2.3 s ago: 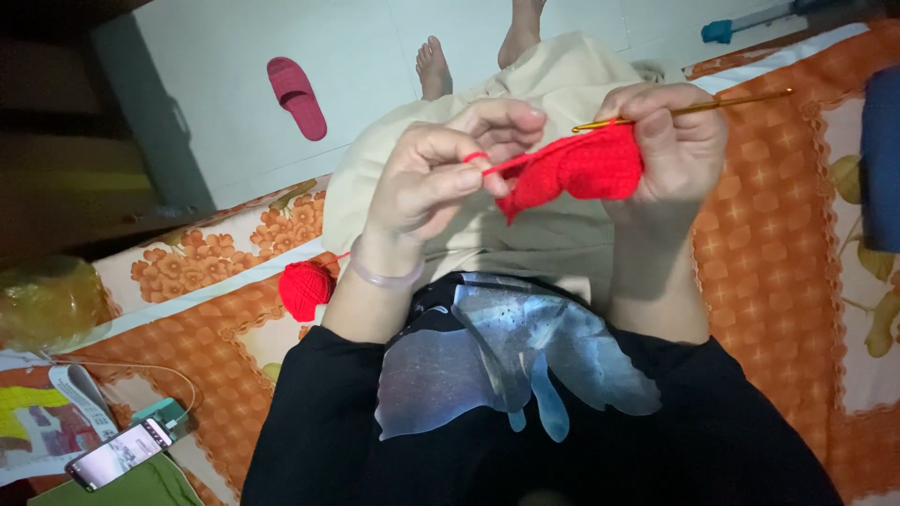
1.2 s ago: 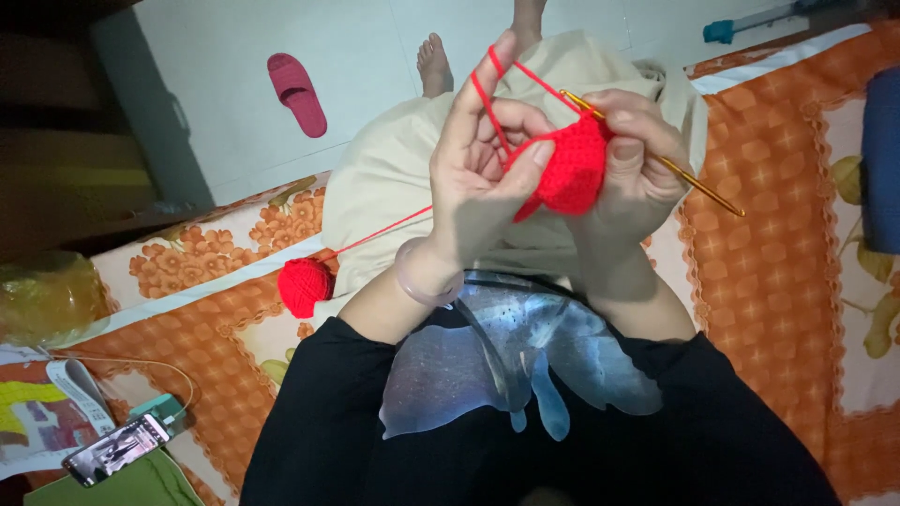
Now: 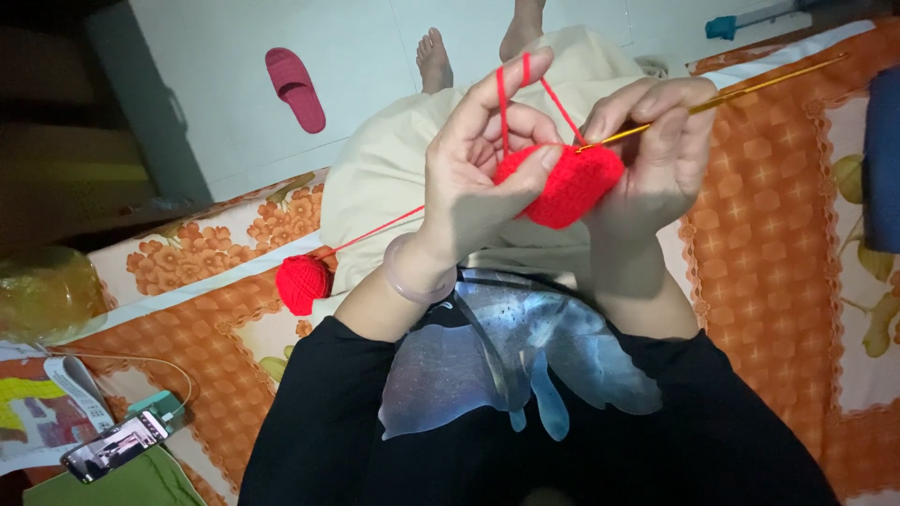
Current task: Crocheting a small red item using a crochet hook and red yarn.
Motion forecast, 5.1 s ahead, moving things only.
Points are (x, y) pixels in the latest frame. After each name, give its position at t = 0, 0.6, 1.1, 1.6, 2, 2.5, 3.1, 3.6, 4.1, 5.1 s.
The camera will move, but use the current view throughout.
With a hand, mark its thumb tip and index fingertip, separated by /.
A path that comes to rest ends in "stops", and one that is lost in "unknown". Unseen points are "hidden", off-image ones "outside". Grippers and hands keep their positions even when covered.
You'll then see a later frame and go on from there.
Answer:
gold crochet hook: (707, 104) (736, 144) (687, 202) (619, 190) (650, 193) (656, 197) (667, 130) (628, 165) (652, 162) (638, 151)
small red crocheted piece: (565, 184) (558, 185) (544, 174) (554, 184) (547, 173) (539, 173) (544, 172) (538, 174) (548, 168) (534, 168)
left hand: (555, 149)/(530, 60) (552, 155)/(527, 73) (546, 144)/(514, 76) (552, 141)/(513, 50) (542, 137)/(512, 48) (528, 134)/(494, 53) (533, 137)/(511, 58) (553, 155)/(516, 69) (565, 150)/(539, 99) (546, 145)/(514, 76)
right hand: (677, 107)/(643, 115) (665, 142)/(635, 138) (616, 170)/(587, 160) (597, 152)/(587, 140) (618, 173)/(606, 160) (619, 174)/(603, 163) (639, 128)/(611, 128) (584, 154)/(569, 140) (610, 125)/(596, 121) (590, 140)/(580, 123)

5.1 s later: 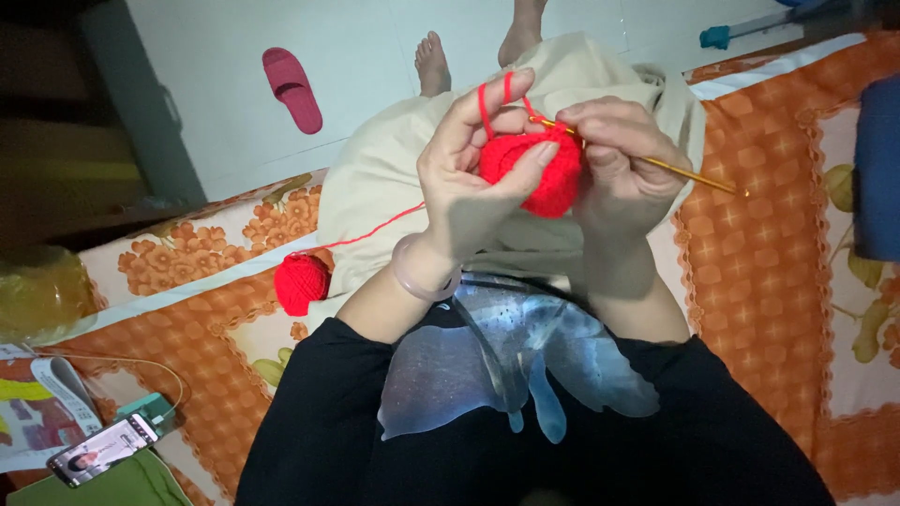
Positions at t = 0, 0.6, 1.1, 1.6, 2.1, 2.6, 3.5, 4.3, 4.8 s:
gold crochet hook: (640, 156) (661, 171) (684, 162) (640, 142) (647, 138) (673, 114) (705, 124) (639, 176) (657, 164)
small red crocheted piece: (537, 171) (533, 180) (519, 196) (528, 170) (553, 172) (554, 180) (547, 173) (544, 163) (564, 170)
left hand: (548, 149)/(518, 81) (540, 155)/(514, 95) (538, 165)/(543, 103) (554, 143)/(546, 97) (558, 156)/(551, 97) (547, 145)/(554, 104) (536, 130)/(550, 104) (548, 137)/(533, 91) (556, 146)/(550, 83)
right hand: (593, 145)/(583, 129) (611, 153)/(598, 141) (623, 153)/(605, 153) (616, 140)/(594, 140) (616, 130)/(595, 127) (641, 118)/(616, 118) (630, 120)/(606, 124) (592, 139)/(578, 124) (620, 142)/(609, 137)

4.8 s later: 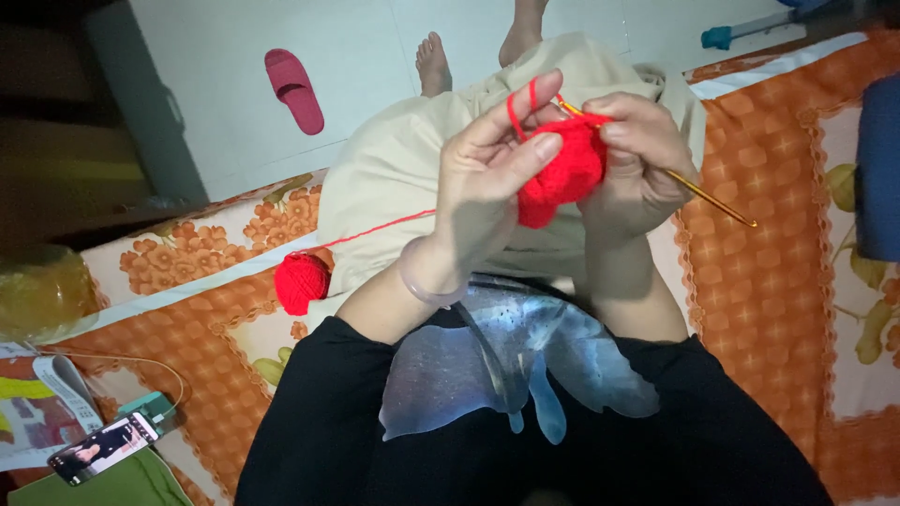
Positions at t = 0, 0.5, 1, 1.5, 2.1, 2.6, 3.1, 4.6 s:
gold crochet hook: (655, 162) (689, 168) (693, 183) (688, 172) (657, 169) (651, 174) (652, 175) (660, 181)
small red crocheted piece: (562, 169) (571, 169) (572, 167) (568, 171) (577, 175) (560, 174) (562, 176) (538, 177)
left hand: (555, 145)/(549, 81) (486, 160)/(500, 170) (458, 227)/(486, 243) (565, 145)/(535, 88) (571, 147)/(518, 52) (546, 138)/(496, 44) (553, 140)/(503, 37) (538, 137)/(496, 28)
right hand: (618, 140)/(607, 135) (629, 139)/(618, 145) (637, 146)/(619, 146) (626, 145)/(605, 142) (628, 154)/(618, 138) (618, 162)/(608, 156) (616, 159)/(609, 155) (618, 167)/(609, 165)

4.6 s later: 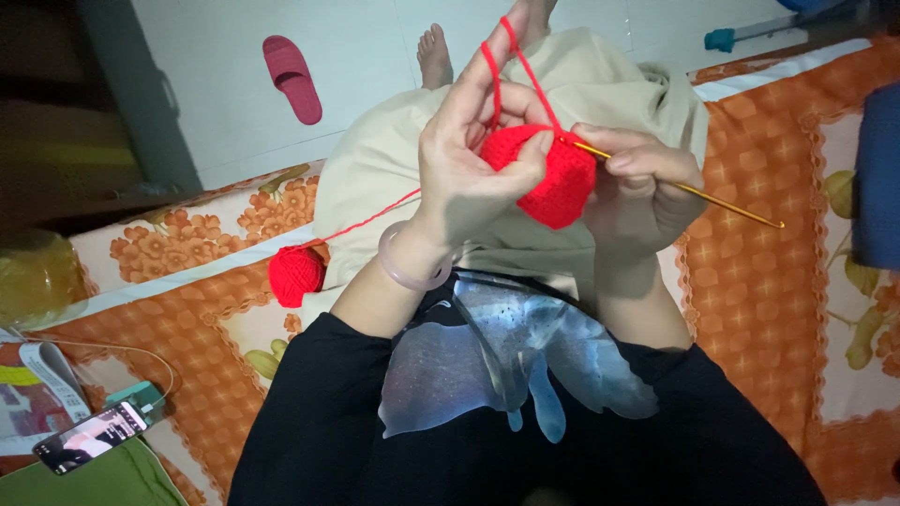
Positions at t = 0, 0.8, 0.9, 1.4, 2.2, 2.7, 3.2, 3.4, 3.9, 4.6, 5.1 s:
gold crochet hook: (671, 183) (645, 167) (652, 172) (697, 123) (670, 155) (627, 204) (635, 203) (632, 205) (622, 181) (606, 174) (564, 115)
small red crocheted piece: (546, 176) (557, 179) (562, 179) (583, 172) (566, 177) (536, 166) (538, 175) (536, 173) (519, 166) (522, 167) (526, 161)
left hand: (547, 134)/(509, 20) (578, 156)/(558, 44) (584, 157)/(551, 47) (523, 158)/(546, 108) (582, 155)/(536, 60) (561, 130)/(510, 56) (568, 148)/(509, 58) (566, 143)/(510, 55) (545, 138)/(491, 56) (547, 138)/(502, 85) (540, 120)/(501, 78)
right hand: (629, 167)/(618, 165) (600, 152)/(588, 144) (611, 155)/(599, 142) (664, 115)/(641, 118) (630, 143)/(614, 130) (588, 162)/(609, 153) (591, 166)/(617, 173) (588, 162)/(608, 175) (568, 158)/(601, 153) (595, 164)/(580, 164) (587, 119)/(563, 138)

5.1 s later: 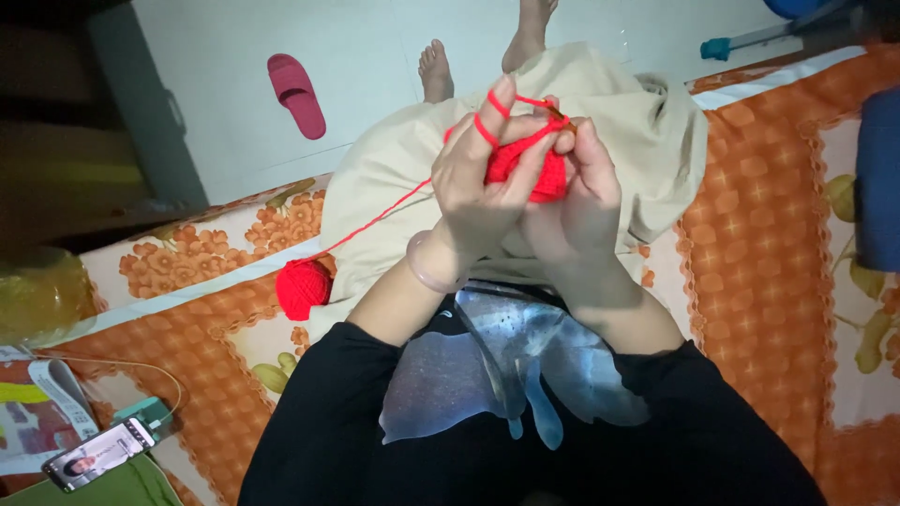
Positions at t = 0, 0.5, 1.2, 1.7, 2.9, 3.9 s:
gold crochet hook: (565, 124) (637, 175) (618, 179) (636, 200) (685, 193) (615, 163)
small red crocheted piece: (529, 169) (525, 183) (523, 188) (535, 196) (511, 219) (533, 187)
left hand: (542, 128)/(503, 89) (545, 154)/(492, 57) (545, 155)/(483, 50) (550, 165)/(499, 59) (537, 189)/(547, 90) (545, 152)/(520, 78)
right hand: (587, 127)/(564, 145) (622, 168)/(601, 150) (592, 170)/(593, 170) (614, 186)/(606, 187) (659, 182)/(633, 180) (579, 159)/(582, 148)

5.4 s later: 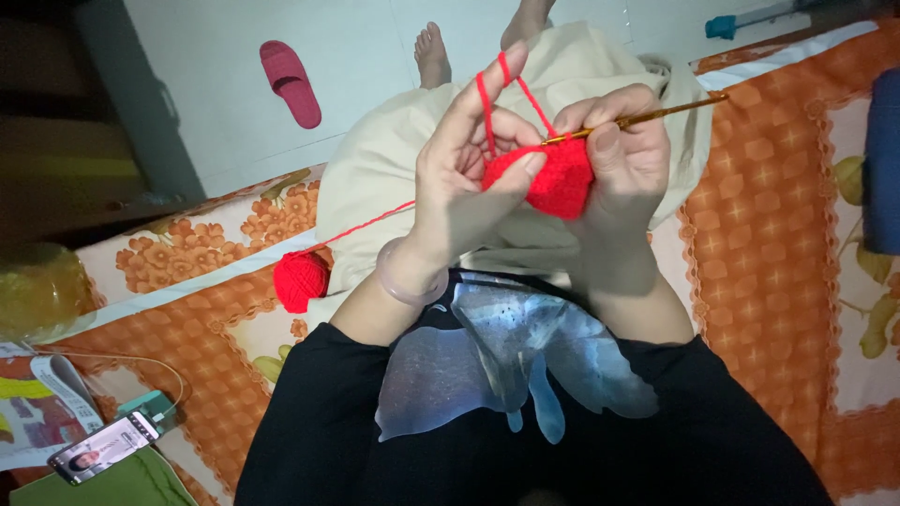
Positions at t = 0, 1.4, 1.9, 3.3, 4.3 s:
gold crochet hook: (634, 119) (681, 166) (628, 117) (619, 106) (627, 103)
left hand: (542, 156)/(511, 60) (526, 137)/(510, 79) (530, 146)/(493, 63) (529, 153)/(486, 48) (532, 153)/(487, 45)
right hand: (602, 128)/(595, 124) (597, 146)/(598, 142) (599, 118)/(595, 118) (599, 116)/(582, 118) (601, 111)/(585, 116)

